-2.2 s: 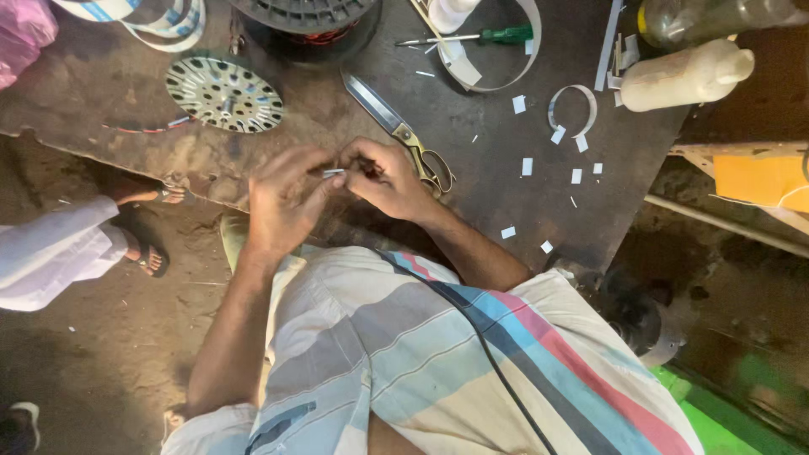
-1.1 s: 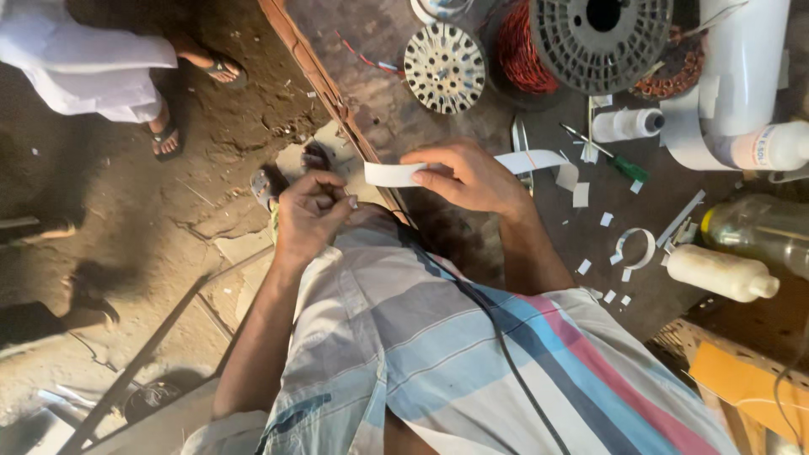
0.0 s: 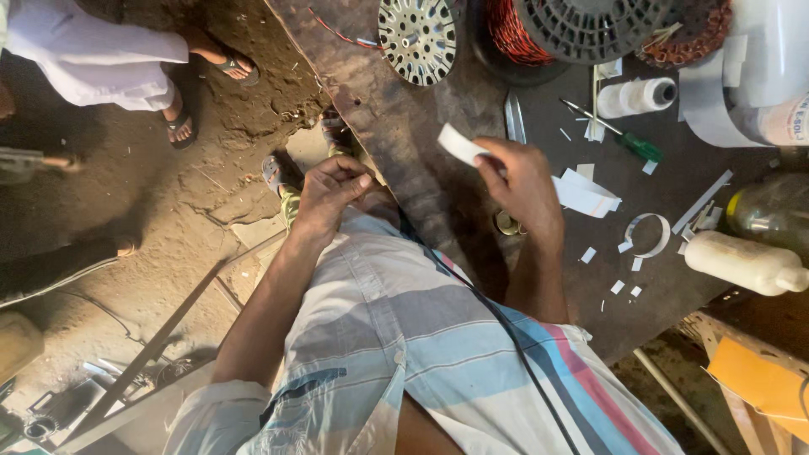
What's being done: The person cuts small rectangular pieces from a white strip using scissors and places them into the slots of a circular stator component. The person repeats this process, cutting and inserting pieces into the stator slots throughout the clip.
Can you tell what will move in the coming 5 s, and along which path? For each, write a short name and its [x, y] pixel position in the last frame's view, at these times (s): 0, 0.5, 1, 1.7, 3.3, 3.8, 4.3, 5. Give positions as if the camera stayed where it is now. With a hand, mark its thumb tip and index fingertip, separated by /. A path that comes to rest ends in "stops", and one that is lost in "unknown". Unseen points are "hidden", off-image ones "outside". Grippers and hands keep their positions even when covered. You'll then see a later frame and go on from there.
long plain white strip: [562, 187] [571, 190] [552, 172] [531, 150] [531, 150] [531, 150] [531, 150] [506, 146]
white strip with blue print: outside outside outside [450, 118] [449, 129] hidden hidden hidden
small white template piece: [361, 172] [375, 164] [355, 154] [365, 138] [378, 158] [364, 180] [345, 193] [426, 176]
left hand: [369, 179]/[366, 170] [379, 166]/[373, 160] [360, 159]/[351, 154] [366, 148]/[359, 129] [376, 167]/[368, 154] [361, 185]/[358, 174] [345, 198]/[343, 188] [424, 181]/[429, 170]
right hand: [479, 158]/[479, 141] [502, 97]/[505, 66] outside [434, 109]/[458, 104] [437, 129]/[455, 106] unknown

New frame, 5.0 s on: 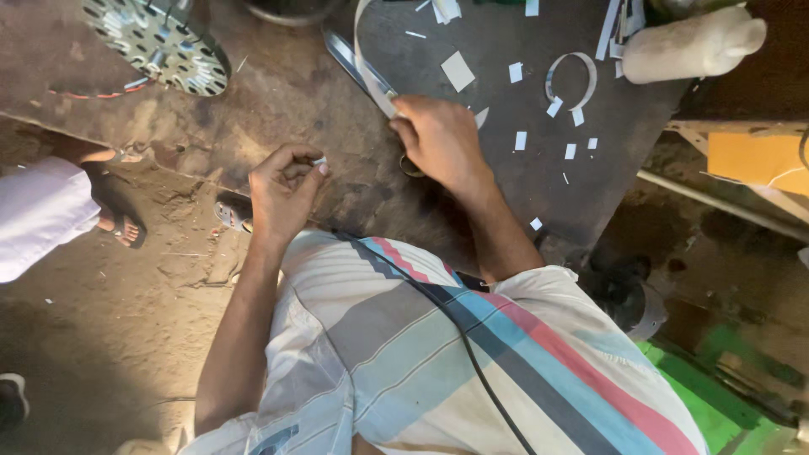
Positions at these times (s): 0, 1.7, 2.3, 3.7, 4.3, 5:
brass-handled scissors: [379, 95] [379, 95] [379, 95] [379, 95] [390, 101] [396, 189]
long plain white strip: [373, 82] [363, 83] [353, 34] [424, 46] [417, 15] [365, 70]
small white template piece: [320, 162] hidden hidden hidden [304, 120] [305, 103]
left hand: [321, 168]/[318, 155] [316, 184]/[307, 172] [329, 158]/[324, 150] [332, 132]/[299, 85] [315, 117]/[307, 106] [311, 104]/[303, 90]
right hand: [395, 122]/[398, 104] outside [350, 131]/[339, 141] [350, 121]/[352, 102] [414, 158]/[410, 133] [422, 224]/[421, 227]

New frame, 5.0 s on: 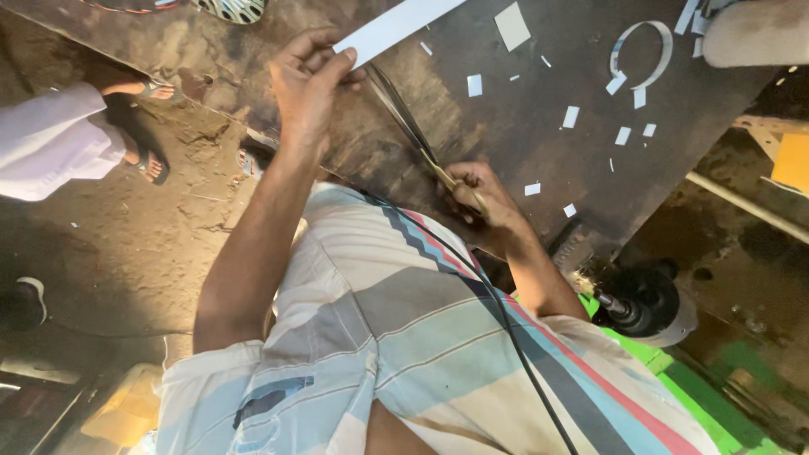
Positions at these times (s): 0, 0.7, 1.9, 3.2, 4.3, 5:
brass-handled scissors: [427, 154] [418, 143] [451, 134] [420, 124] [419, 115] [401, 48]
long plain white strip: [411, 18] [364, 34] outside outside outside outside
small white template piece: [343, 48] [323, 36] [378, 39] [370, 44] hidden hidden
small white cut rectangle: hidden hidden hidden hidden [363, 41] [414, 74]
left hand: [349, 50]/[342, 32] [329, 42]/[322, 22] [387, 37]/[383, 18] [373, 51]/[367, 28] [372, 42]/[366, 21] [300, 27]/outside
right hand: [449, 195]/[446, 198] [450, 195]/[454, 188] [469, 175]/[475, 170] [434, 166]/[442, 176] [425, 161]/[436, 165] [420, 81]/[419, 60]

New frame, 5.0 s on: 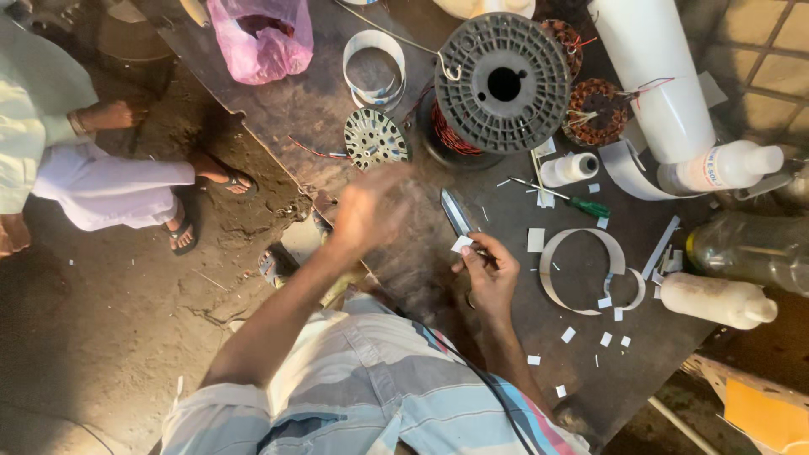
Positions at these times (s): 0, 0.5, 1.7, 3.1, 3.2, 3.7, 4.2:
brass-handled scissors: [460, 227] [460, 227] [460, 227] [470, 254] [458, 256] [441, 244] [444, 246]
round slotted stator with wires: [375, 139] [405, 163] [415, 237] [410, 244] stops
small white cut rectangle: [461, 244] [457, 238] [430, 222] [425, 189] [422, 189] [412, 192] [414, 195]
left hand: [408, 193]/[412, 170] [430, 146]/[435, 135] [412, 224]/[418, 212] [428, 194]/[427, 184] [425, 195]/[424, 185] [419, 199]/[418, 191] [421, 201]/[421, 193]
right hand: [465, 250]/[467, 237] [456, 252]/[459, 240] [431, 224]/[434, 227] [471, 290]/[474, 300] [460, 304]/[458, 295] [424, 293]/[458, 291] [425, 288]/[456, 290]

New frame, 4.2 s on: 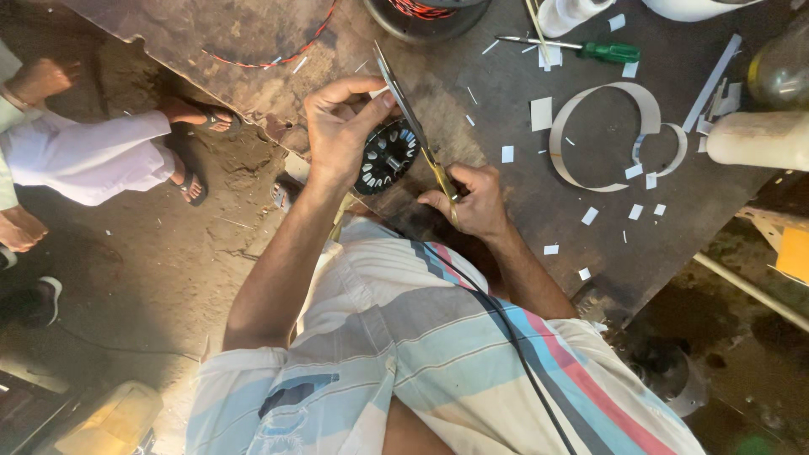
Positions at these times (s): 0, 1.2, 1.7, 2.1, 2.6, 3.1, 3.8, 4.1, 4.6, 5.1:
brass-handled scissors: [425, 149] [445, 134] [445, 134] [445, 134] [445, 134] [445, 134] [479, 144] [436, 156] [431, 158] [422, 173]
small white cut rectangle: [379, 92] [423, 100] [420, 132] [398, 127] [401, 124] [413, 110] [380, 86] [377, 88] [363, 89] [371, 131]
left hand: [389, 98]/[387, 88] [420, 90]/[423, 76] [379, 128]/[387, 111] [379, 134]/[386, 116] [383, 130]/[390, 114] [408, 110]/[410, 97] [379, 83]/[380, 64] [374, 90]/[366, 66] [363, 99]/[349, 67] [377, 136]/[376, 123]
right hand: [419, 199]/[456, 193] [416, 114]/[424, 102] [422, 143]/[424, 136] [401, 128]/[405, 130] [404, 126]/[407, 128] [416, 148]/[432, 120] [489, 170]/[496, 186] [466, 210]/[454, 200] [452, 215]/[452, 197] [429, 239]/[453, 201]

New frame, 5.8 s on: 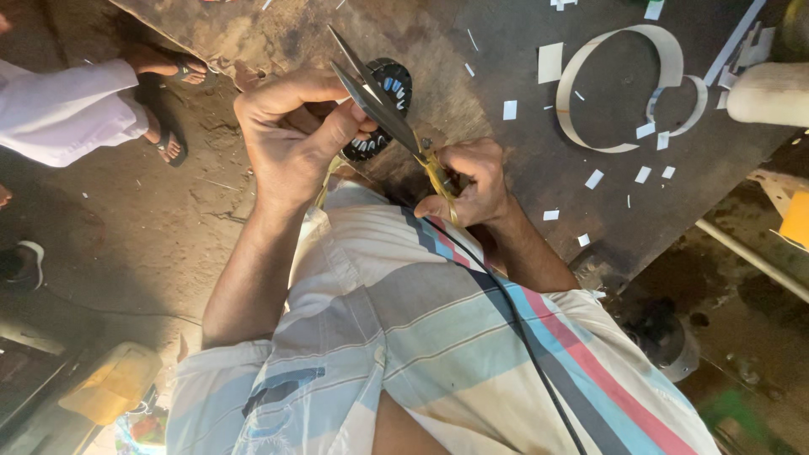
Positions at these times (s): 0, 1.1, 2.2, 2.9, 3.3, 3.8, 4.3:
brass-handled scissors: [418, 152] [480, 85] [426, 67] [426, 67] [426, 67] [426, 67] [481, 84]
small white cut rectangle: [346, 101] [364, 122] [383, 81] [390, 86] [396, 86] [401, 86] [377, 27]
left hand: [356, 104]/[352, 97] [362, 119]/[364, 103] [371, 97]/[363, 67] [376, 96]/[365, 65] [376, 100]/[362, 65] [394, 102]/[389, 77] [359, 35]/[369, 15]
right hand: [418, 218]/[446, 178] [475, 144]/[488, 108] [385, 88]/[391, 85] [397, 85]/[414, 45] [405, 85]/[422, 50] [418, 96]/[438, 70] [498, 139]/[507, 108]

